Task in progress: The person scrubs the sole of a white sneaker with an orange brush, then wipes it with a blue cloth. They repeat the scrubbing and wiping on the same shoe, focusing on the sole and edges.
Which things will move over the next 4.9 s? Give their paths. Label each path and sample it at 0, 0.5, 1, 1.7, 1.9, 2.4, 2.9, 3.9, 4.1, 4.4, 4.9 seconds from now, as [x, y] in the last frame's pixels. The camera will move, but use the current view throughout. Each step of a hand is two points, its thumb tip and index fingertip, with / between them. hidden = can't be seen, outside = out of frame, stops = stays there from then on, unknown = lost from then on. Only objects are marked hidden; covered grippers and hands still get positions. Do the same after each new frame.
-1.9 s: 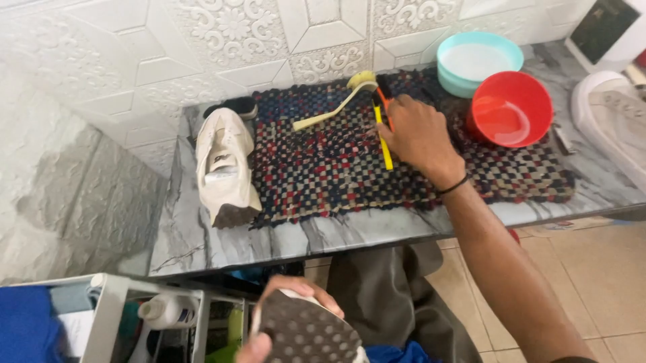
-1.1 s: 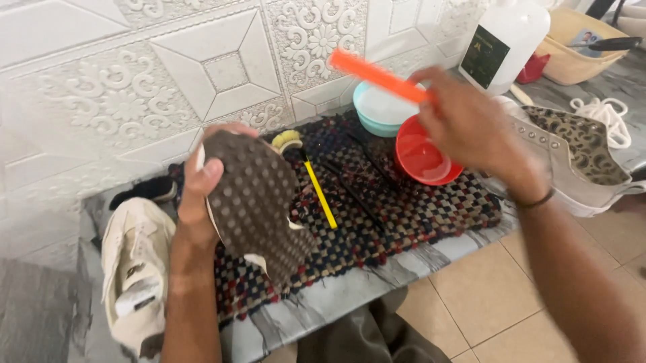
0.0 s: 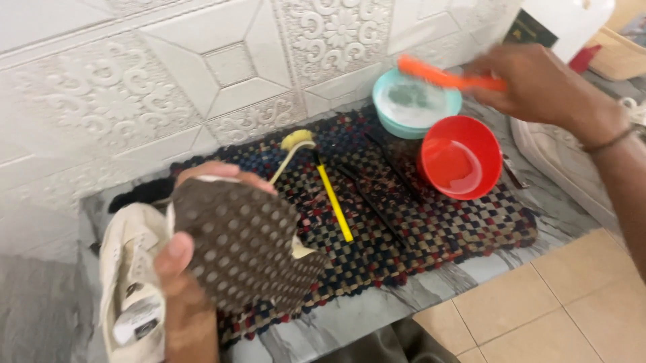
white sneaker with brown sole: [242, 242] [229, 265] [247, 255] [250, 251] [254, 249] [282, 308] outside outside outside outside outside
orange brush: [456, 79] [485, 56] [514, 155] [488, 182] [487, 180] [504, 161] [518, 287] outside [416, 352] outside [425, 340]
left hand: [185, 244]/[230, 177] [130, 269]/[234, 191] [166, 231]/[240, 185] [160, 235]/[235, 184] [170, 257]/[233, 181] [227, 312]/[254, 239] outside outside outside outside outside
right hand: [463, 93]/[465, 82] [491, 72]/[500, 58] [534, 177]/[530, 153] [508, 202]/[501, 185] [507, 199]/[498, 181] [517, 185]/[517, 163] [543, 289]/[505, 284] outside [414, 339]/[415, 345] [408, 357]/outside [407, 328]/[426, 325]

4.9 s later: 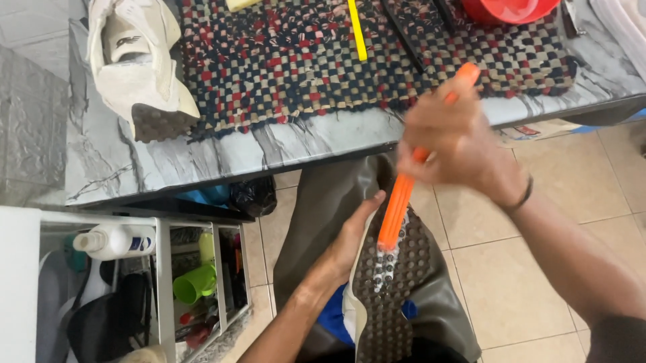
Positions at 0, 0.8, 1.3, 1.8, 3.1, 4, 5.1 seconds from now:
white sneaker with brown sole: [386, 292] [385, 293] [389, 294] [389, 301] [387, 291] [371, 292] [359, 255]
orange brush: [418, 159] [410, 175] [414, 186] [386, 247] [407, 198] [412, 221] [394, 215]
left hand: [382, 193]/[406, 211] [385, 194]/[408, 204] [381, 199]/[410, 207] [380, 200]/[401, 204] [374, 206]/[396, 228] [365, 200]/[390, 218] [321, 242]/[366, 210]
right hand: [402, 145]/[422, 148] [394, 161]/[417, 166] [393, 197]/[416, 204] [369, 223]/[380, 231] [396, 208]/[412, 209] [397, 219]/[403, 227] [414, 168]/[414, 181]

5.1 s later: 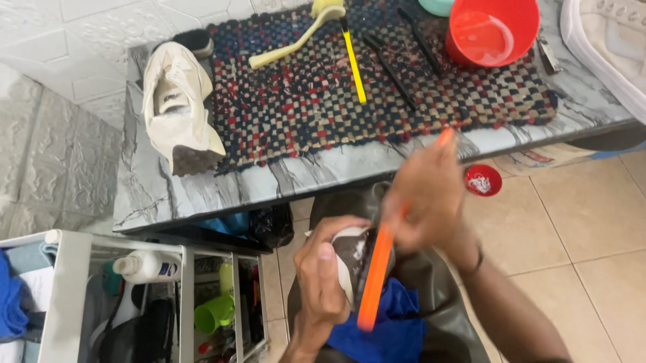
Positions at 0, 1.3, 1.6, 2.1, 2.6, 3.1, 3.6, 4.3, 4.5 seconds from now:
white sneaker with brown sole: [355, 262] [344, 259] [346, 256] [345, 260] [364, 256] [353, 260] [346, 261] [330, 266] [323, 262]
orange brush: [390, 230] [420, 246] [429, 220] [428, 213] [414, 216] [403, 212] [396, 210] [374, 258] [369, 233]
left hand: [321, 248]/[363, 225] [370, 259]/[397, 233] [378, 260]/[401, 233] [386, 263]/[406, 240] [356, 254]/[384, 230] [335, 251]/[373, 229] [313, 246]/[359, 231] [293, 241]/[340, 228] [285, 243]/[332, 229]
right hand: [405, 188]/[406, 200] [413, 210]/[411, 197] [412, 191]/[443, 210] [404, 189]/[436, 202] [398, 189]/[431, 207] [418, 115]/[425, 126] [410, 186]/[412, 214] [356, 227]/[373, 200] [375, 214]/[404, 177]

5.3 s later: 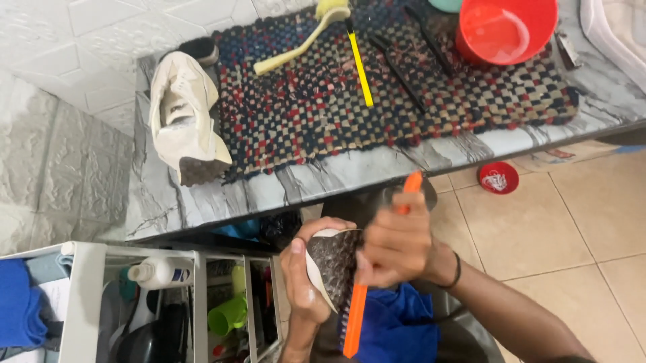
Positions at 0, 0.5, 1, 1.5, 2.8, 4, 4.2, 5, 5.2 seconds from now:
white sneaker with brown sole: [333, 267] [327, 266] [333, 269] [337, 269] [325, 264] [314, 261] [314, 259] [309, 252] [315, 250]
orange brush: [371, 267] [368, 261] [379, 252] [388, 247] [391, 212] [358, 260] [385, 216] [377, 250] [382, 234]
left hand: [293, 244]/[342, 227] [291, 242]/[341, 228] [292, 249]/[341, 233] [295, 245]/[343, 229] [305, 237]/[329, 220] [286, 243]/[312, 225] [280, 242]/[313, 225] [266, 223]/[301, 205] [275, 224]/[307, 205]
right hand: [417, 178]/[430, 181] [424, 163]/[433, 163] [387, 224]/[421, 168] [399, 217]/[420, 177] [424, 173]/[437, 171] [402, 197]/[418, 190] [381, 213]/[392, 209] [372, 247]/[414, 192] [381, 245]/[412, 203]

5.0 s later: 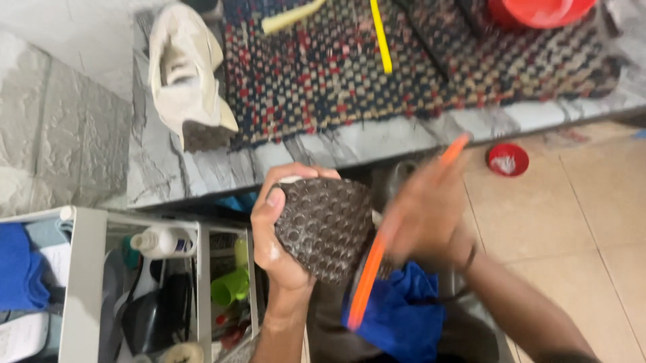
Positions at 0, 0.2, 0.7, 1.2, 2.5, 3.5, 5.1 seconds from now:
white sneaker with brown sole: [325, 230] [331, 227] [349, 240] [359, 248] [382, 226] [326, 228] [360, 229]
orange brush: [389, 232] [397, 215] [427, 180] [428, 195] [420, 118] [397, 167] [389, 194]
left hand: [279, 197]/[316, 179] [289, 198]/[323, 179] [296, 215]/[334, 196] [323, 230]/[354, 207] [334, 170]/[392, 184] [260, 182]/[319, 184] [334, 189]/[389, 186]
right hand: [384, 228]/[431, 173] [395, 226]/[431, 182] [415, 183]/[447, 144] [398, 194]/[408, 182] [402, 159]/[418, 158] [432, 142]/[425, 156] [397, 130]/[417, 130]

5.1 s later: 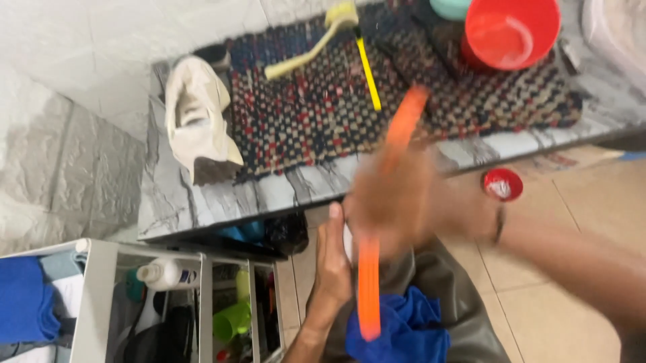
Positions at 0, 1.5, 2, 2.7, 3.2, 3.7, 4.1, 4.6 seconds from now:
white sneaker with brown sole: [355, 245] [339, 237] [345, 253] [338, 252] [322, 254] [333, 249] [323, 245] [332, 251]
orange brush: [380, 212] [342, 60] stops
blue cloth: [402, 328] [361, 255] [406, 275] [368, 238] [386, 216] [368, 229] [365, 242] [366, 237]
left hand: [331, 209]/[381, 206] [301, 218]/[335, 185] [291, 217]/[358, 219] [292, 219]/[349, 213] [263, 221]/[325, 218] [290, 216]/[344, 210] [285, 217]/[339, 213] [288, 221]/[342, 217]
right hand: [387, 155]/[405, 155] [337, 205]/[323, 178] [415, 266]/[409, 259] [361, 213]/[353, 204] [404, 208]/[388, 193] [350, 244]/[348, 229] [349, 308]/[331, 269] [347, 279]/[352, 248]

